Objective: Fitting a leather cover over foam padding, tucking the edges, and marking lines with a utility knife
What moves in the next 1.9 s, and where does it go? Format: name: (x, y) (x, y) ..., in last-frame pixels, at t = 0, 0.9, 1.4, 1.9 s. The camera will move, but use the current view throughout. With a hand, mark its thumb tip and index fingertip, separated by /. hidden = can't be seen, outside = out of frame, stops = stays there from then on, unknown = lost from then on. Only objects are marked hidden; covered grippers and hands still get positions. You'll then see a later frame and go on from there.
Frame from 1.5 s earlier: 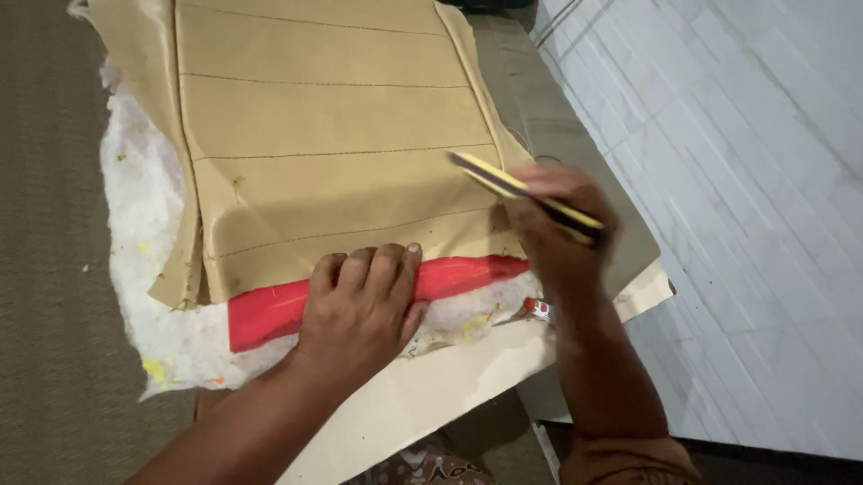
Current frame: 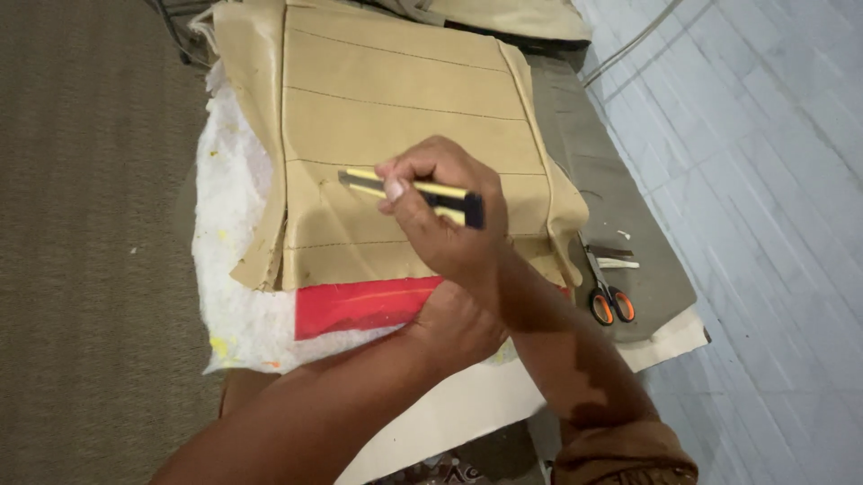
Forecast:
yellow and black utility knife: (411, 195) (539, 200) (570, 186) (609, 178)
left hand: (506, 312)/(499, 303) (515, 315)/(518, 263) stops
right hand: (387, 176)/(388, 179) (527, 181)/(532, 185) (568, 167)/(569, 172) (604, 160)/(606, 166)

